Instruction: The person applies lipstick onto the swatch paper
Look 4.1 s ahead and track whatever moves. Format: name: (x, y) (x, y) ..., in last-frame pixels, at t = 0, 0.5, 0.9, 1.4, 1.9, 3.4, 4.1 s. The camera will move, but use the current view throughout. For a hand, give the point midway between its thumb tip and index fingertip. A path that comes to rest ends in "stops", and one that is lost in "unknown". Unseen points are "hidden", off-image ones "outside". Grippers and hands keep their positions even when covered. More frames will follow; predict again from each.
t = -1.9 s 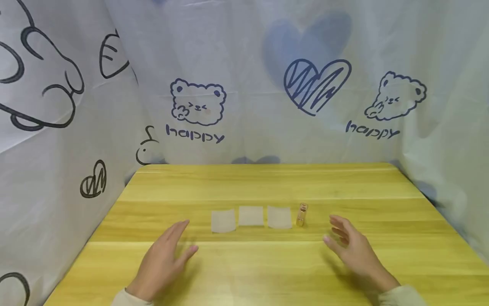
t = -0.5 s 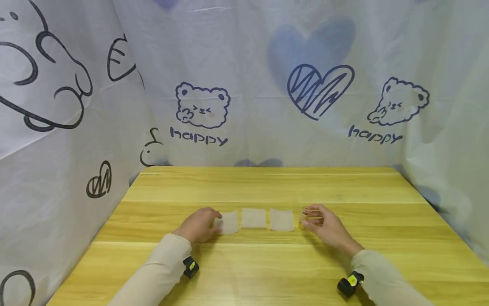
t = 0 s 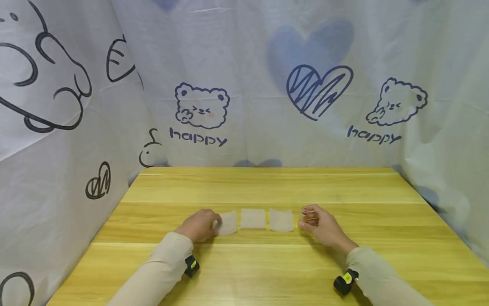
red lipstick in silver tube: (303, 221) (303, 220) (303, 217) (304, 205) (300, 207) (270, 228) (266, 230)
clear lipstick cap: (304, 212) (305, 212) (305, 207) (306, 198) (301, 199) (260, 228) (255, 229)
left hand: (220, 225) (221, 226) (221, 225) (221, 226) (226, 219) (260, 224) (257, 230)
right hand: (296, 212) (296, 215) (297, 212) (298, 204) (294, 202) (265, 223) (262, 227)

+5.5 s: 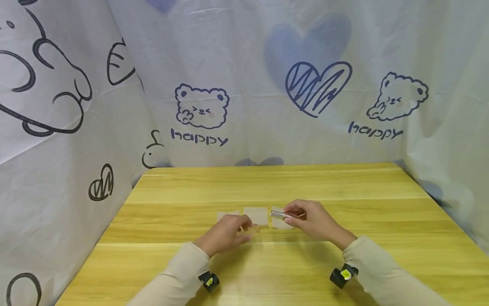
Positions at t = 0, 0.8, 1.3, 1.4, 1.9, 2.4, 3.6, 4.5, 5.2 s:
red lipstick in silver tube: (283, 215) (283, 216) (283, 214) (283, 214) (273, 216) (271, 219) (270, 206) stops
clear lipstick cap: (253, 228) (247, 242) stops
left hand: (250, 228) (246, 240) (247, 239) (248, 235) (261, 208) (267, 206) (261, 199) stops
right hand: (280, 213) (280, 214) (279, 214) (280, 213) (270, 213) (268, 214) (269, 205) (271, 201) (277, 201)

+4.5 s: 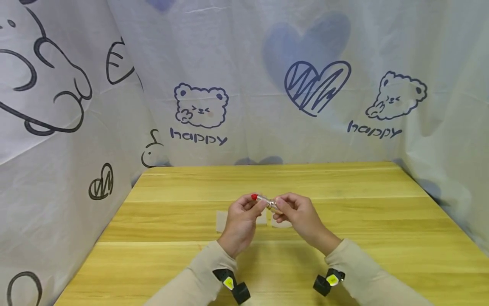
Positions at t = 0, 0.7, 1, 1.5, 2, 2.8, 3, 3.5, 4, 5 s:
red lipstick in silver tube: (267, 202) (270, 203) (271, 200) (265, 194) (260, 197) (250, 204) (248, 205) (242, 207) (239, 208) (238, 211)
left hand: (261, 196) (263, 197) (255, 198) (240, 202) (232, 207) (222, 222) stops
right hand: (270, 200) (276, 200) (273, 195) (268, 193) (262, 197) (251, 200) (248, 202) (242, 203) (239, 204) (239, 206)

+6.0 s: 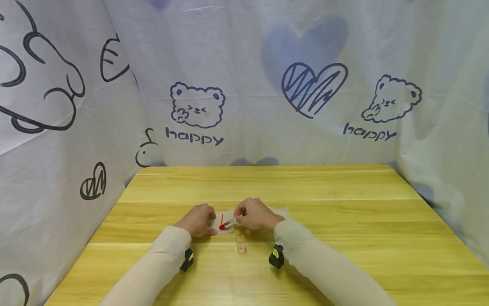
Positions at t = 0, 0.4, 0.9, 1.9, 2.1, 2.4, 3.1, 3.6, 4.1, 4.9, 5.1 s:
red lipstick in silver tube: (231, 221) (232, 220) (235, 216) (251, 208) (255, 206) (259, 205) (260, 204) (260, 204) (261, 206) stops
left hand: (216, 223) (216, 223) (216, 222) (227, 211) (232, 210) (238, 211) (244, 213) stops
right hand: (234, 216) (234, 214) (237, 209) (252, 203) (255, 202) (258, 201) (259, 200) (260, 200) (260, 202) stops

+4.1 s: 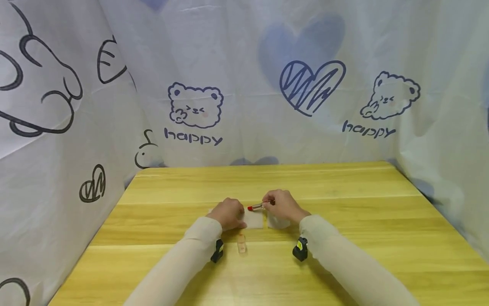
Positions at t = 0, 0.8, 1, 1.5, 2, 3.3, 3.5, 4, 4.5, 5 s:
red lipstick in silver tube: (261, 206) (260, 207) (261, 209) (261, 216) (264, 209) (283, 201) (286, 202) (288, 204) (288, 204) (288, 213)
left hand: (244, 216) (243, 217) (244, 217) (243, 216) (242, 217) (263, 214) (268, 218) (271, 225) stops
right hand: (260, 201) (260, 203) (261, 204) (263, 210) (265, 205) (282, 197) (285, 197) (286, 200) (286, 200) (288, 205)

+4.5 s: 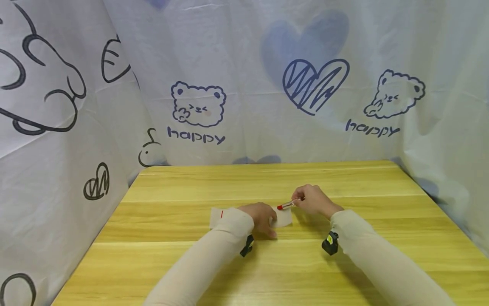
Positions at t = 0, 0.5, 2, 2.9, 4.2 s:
red lipstick in silver tube: (290, 203) (291, 212) (293, 204) (272, 191) (258, 193)
left hand: (274, 224) (274, 225) (271, 215) (260, 202) (258, 186)
right hand: (289, 199) (291, 204) (294, 198) (277, 186) (261, 192)

